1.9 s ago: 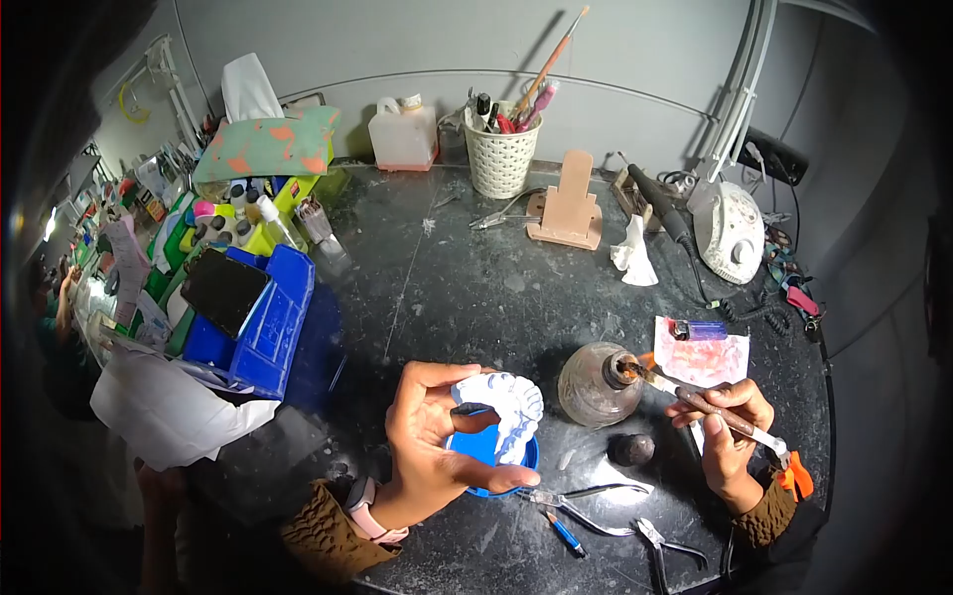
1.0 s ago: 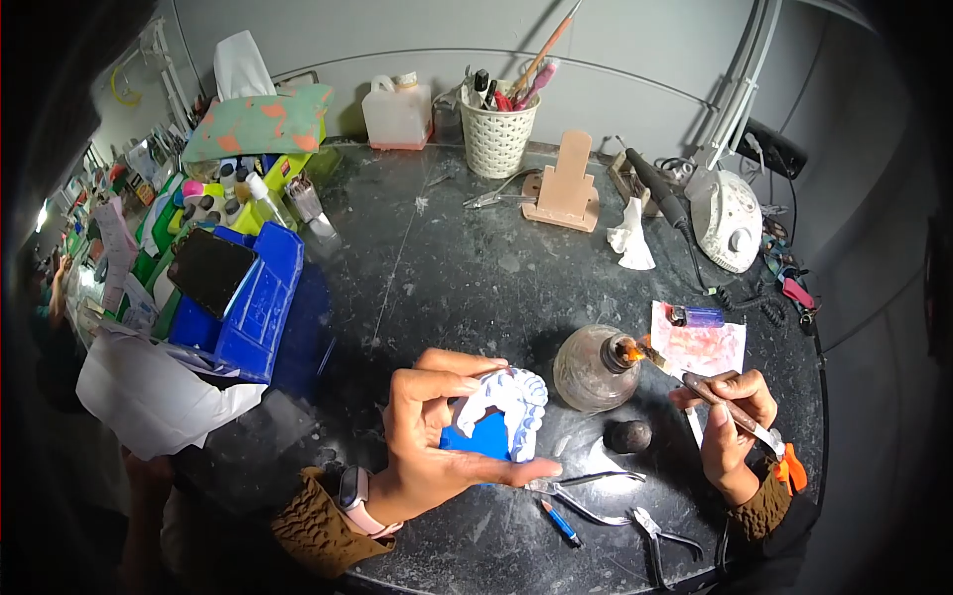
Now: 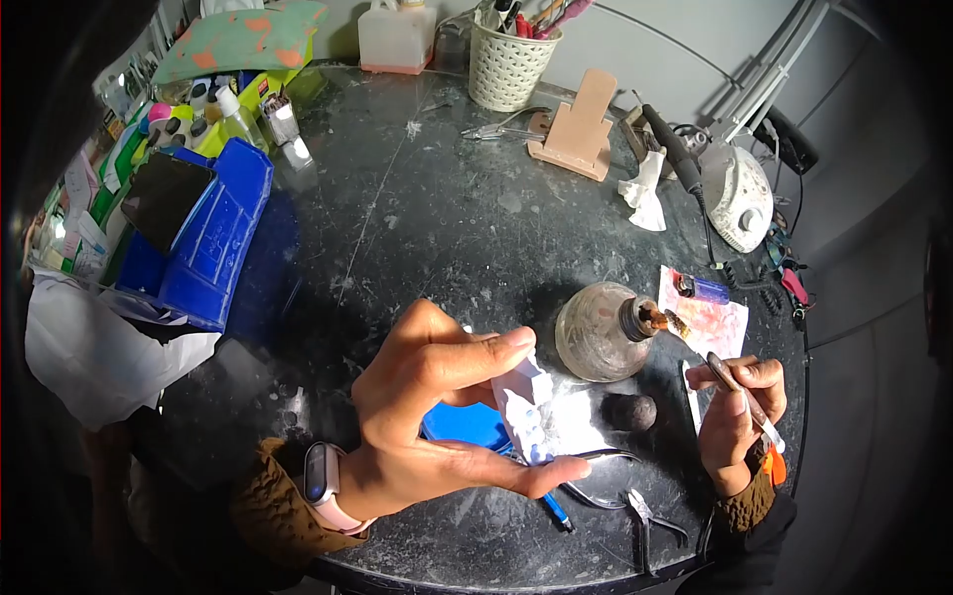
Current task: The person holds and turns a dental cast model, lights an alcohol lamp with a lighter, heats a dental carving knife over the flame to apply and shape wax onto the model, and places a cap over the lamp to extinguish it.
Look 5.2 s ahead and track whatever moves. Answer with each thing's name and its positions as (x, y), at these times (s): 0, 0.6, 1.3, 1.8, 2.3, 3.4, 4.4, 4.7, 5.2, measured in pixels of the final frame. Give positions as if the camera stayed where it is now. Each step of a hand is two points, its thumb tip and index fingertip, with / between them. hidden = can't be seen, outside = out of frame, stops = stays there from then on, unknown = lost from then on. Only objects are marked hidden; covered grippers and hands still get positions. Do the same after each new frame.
white dental cast model: (524, 408) (518, 403) (513, 403) (518, 404) (531, 427) (539, 379) (477, 326) stops
wooden-handled wax carving knife: (727, 378) (724, 375) (725, 375) (726, 376) (726, 374) (728, 380) (762, 288) (746, 312) (702, 262)
blue lighter: (703, 290) (703, 290) (703, 290) (703, 290) (703, 290) (703, 290) (703, 290) (700, 305) (637, 241)
left hand: (565, 484)/(519, 341) (568, 486)/(506, 335) (568, 486)/(497, 334) (565, 492)/(499, 341) (562, 521)/(500, 358) (569, 448)/(548, 311) (511, 364)/(477, 281) stops
right hand: (734, 397)/(738, 372) (736, 396)/(736, 372) (734, 394)/(737, 372) (734, 391)/(737, 372) (734, 389)/(733, 366) (730, 390)/(733, 372) (740, 325)/(752, 299) (718, 333)/(742, 323) (681, 262)/(704, 246)

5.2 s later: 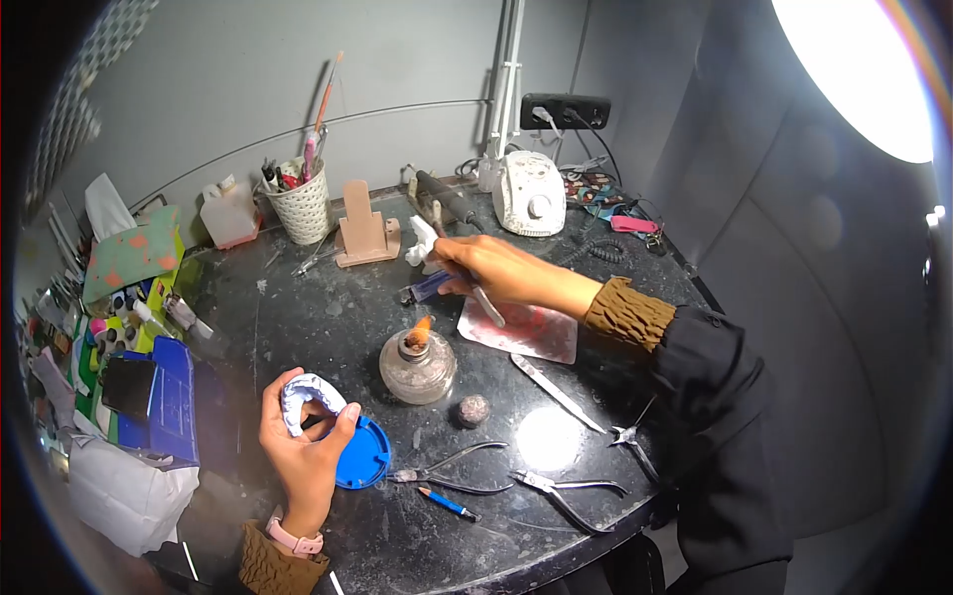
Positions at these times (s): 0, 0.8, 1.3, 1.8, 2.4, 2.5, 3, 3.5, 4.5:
white dental cast model: (310, 394) (298, 394) (294, 394) (330, 424) (371, 454) (383, 466) (434, 491) (438, 489) (412, 485)
wooden-handled wax carving knife: (466, 277) (549, 344) (541, 347) (554, 338) (507, 285) (525, 288) (499, 453) (500, 463) (548, 343)
blue lighter: (429, 287) (413, 277) stops
left hand: (345, 408)/(301, 369) (336, 408)/(287, 366) (333, 410)/(279, 365) (394, 462)/(325, 399) (424, 489)/(360, 429) (431, 496)/(371, 438) (454, 504)/(420, 463) (448, 505)/(425, 459) (454, 504)/(405, 460)
right hand: (448, 287)/(460, 265) (543, 351)/(535, 328) (542, 352)/(529, 329) (547, 341)/(550, 326) (516, 290)/(507, 270) (532, 288)/(518, 271) (485, 490)/(501, 454) (484, 505)/(492, 461) (535, 340)/(547, 332)

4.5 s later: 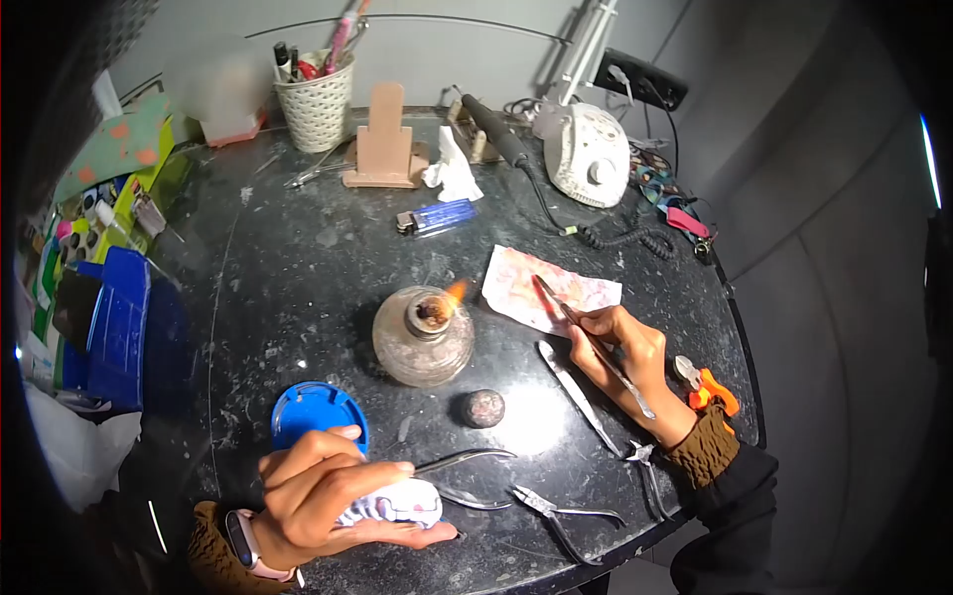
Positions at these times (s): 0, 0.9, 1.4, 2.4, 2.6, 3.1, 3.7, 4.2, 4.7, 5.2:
white dental cast model: (396, 504) (400, 506) (401, 509) (406, 514) (408, 513) (410, 513) (413, 513) (387, 480) (376, 473) (380, 476)
wooden-handled wax carving knife: (590, 341) (591, 334) (594, 331) (589, 328) (583, 330) (579, 328) (580, 328) (611, 313) (581, 294) (579, 297)
left hand: (444, 528)/(393, 477) (446, 544)/(396, 480) (443, 548)/(396, 483) (449, 550)/(406, 484) (451, 551)/(406, 482) (451, 554)/(409, 483) (458, 547)/(411, 484) (446, 527)/(382, 456) (432, 520)/(359, 448) (433, 516)/(355, 454)
right hand: (574, 334)/(591, 328) (574, 326)/(591, 323) (578, 325)/(590, 319) (569, 322)/(583, 316) (565, 326)/(581, 318) (564, 327)/(576, 320) (564, 327)/(578, 318) (596, 324)/(603, 305) (583, 301)/(567, 286) (584, 300)/(568, 285)

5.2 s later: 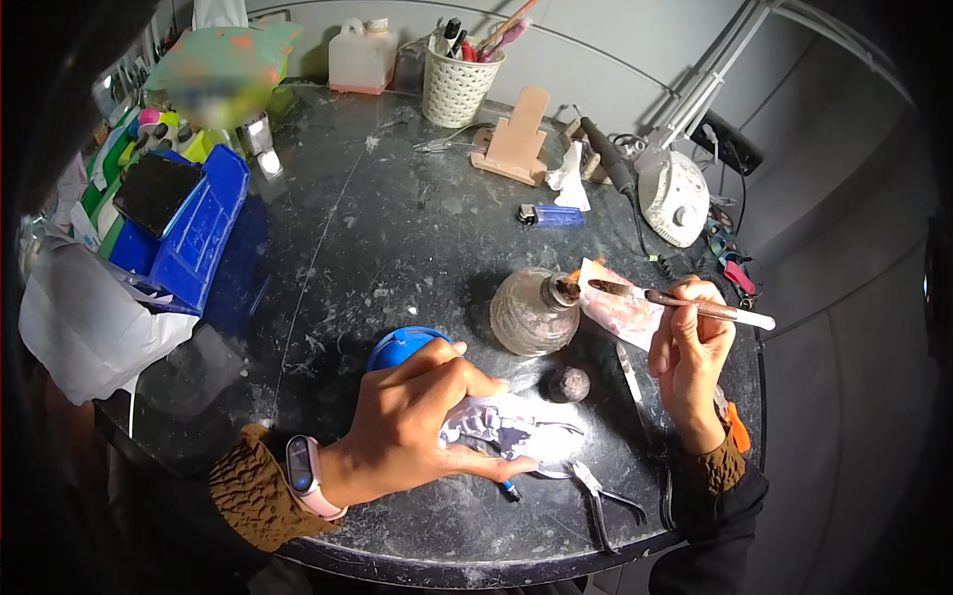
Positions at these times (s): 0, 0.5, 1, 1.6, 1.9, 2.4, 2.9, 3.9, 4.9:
white dental cast model: (493, 421) (492, 425) (515, 448) (517, 452) (517, 452) (516, 453) (488, 437) (484, 431) (486, 430)
wooden-handled wax carving knife: (681, 303) (680, 300) (685, 434) (663, 450) (670, 448) (687, 445) (670, 337) (655, 347) (664, 340)
left hand: (522, 467)/(485, 394) (525, 462)/(490, 395) (519, 463)/(518, 414) (527, 458)/(517, 420) (522, 463)/(517, 420) (523, 465)/(519, 420) (515, 468)/(497, 407) stops
right hand: (686, 305)/(672, 293) (688, 298)/(673, 292) (694, 449)/(684, 425) (624, 483)/(642, 449) (631, 477)/(649, 445) (675, 469)/(681, 441) (659, 332)/(669, 331) (644, 345)/(661, 343) (654, 336)/(666, 342)

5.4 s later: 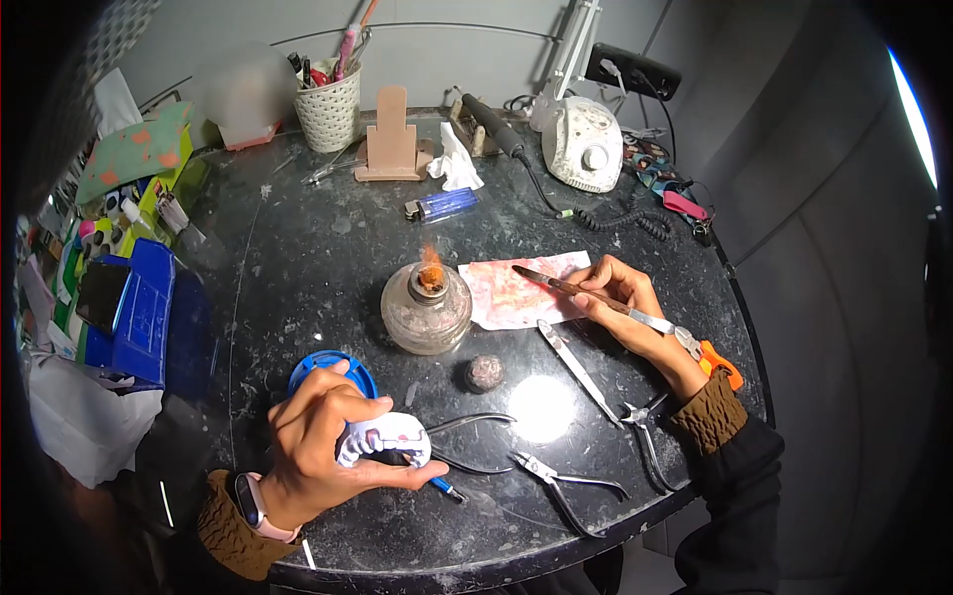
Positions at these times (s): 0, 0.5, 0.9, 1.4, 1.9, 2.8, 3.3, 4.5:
wooden-handled wax carving knife: (593, 296) (593, 291) (594, 290) (593, 285) (586, 237) (586, 226) (521, 433) (639, 296)
right hand: (578, 296)/(593, 297) (582, 291)/(587, 290) (580, 291)/(592, 289) (586, 284)/(589, 279) (588, 245)/(580, 222) (564, 225)/(559, 220) (476, 481)/(505, 419) (609, 303)/(648, 280)

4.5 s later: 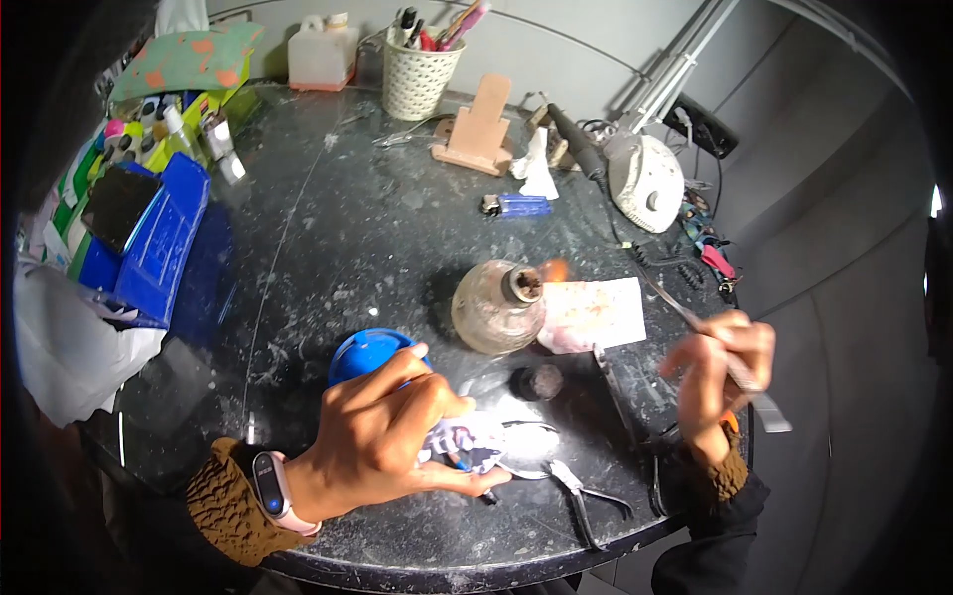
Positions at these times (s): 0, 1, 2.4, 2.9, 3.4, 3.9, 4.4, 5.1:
wooden-handled wax carving knife: (712, 341) (626, 358) (629, 347) (629, 342) (629, 341) (666, 313) (641, 299) (640, 298)
left hand: (497, 476)/(451, 414) (485, 481)/(449, 404) (486, 479)/(449, 404) (492, 478)/(453, 408) (491, 475)/(448, 408) (495, 479)/(453, 405) (503, 486)/(451, 415) (503, 496)/(452, 423)
right hand: (687, 341)/(721, 329) (606, 346)/(623, 343) (608, 338)/(627, 342) (609, 335)/(618, 337) (608, 338)/(613, 334) (662, 312)/(659, 299) (638, 299)/(623, 285) (640, 296)/(624, 288)

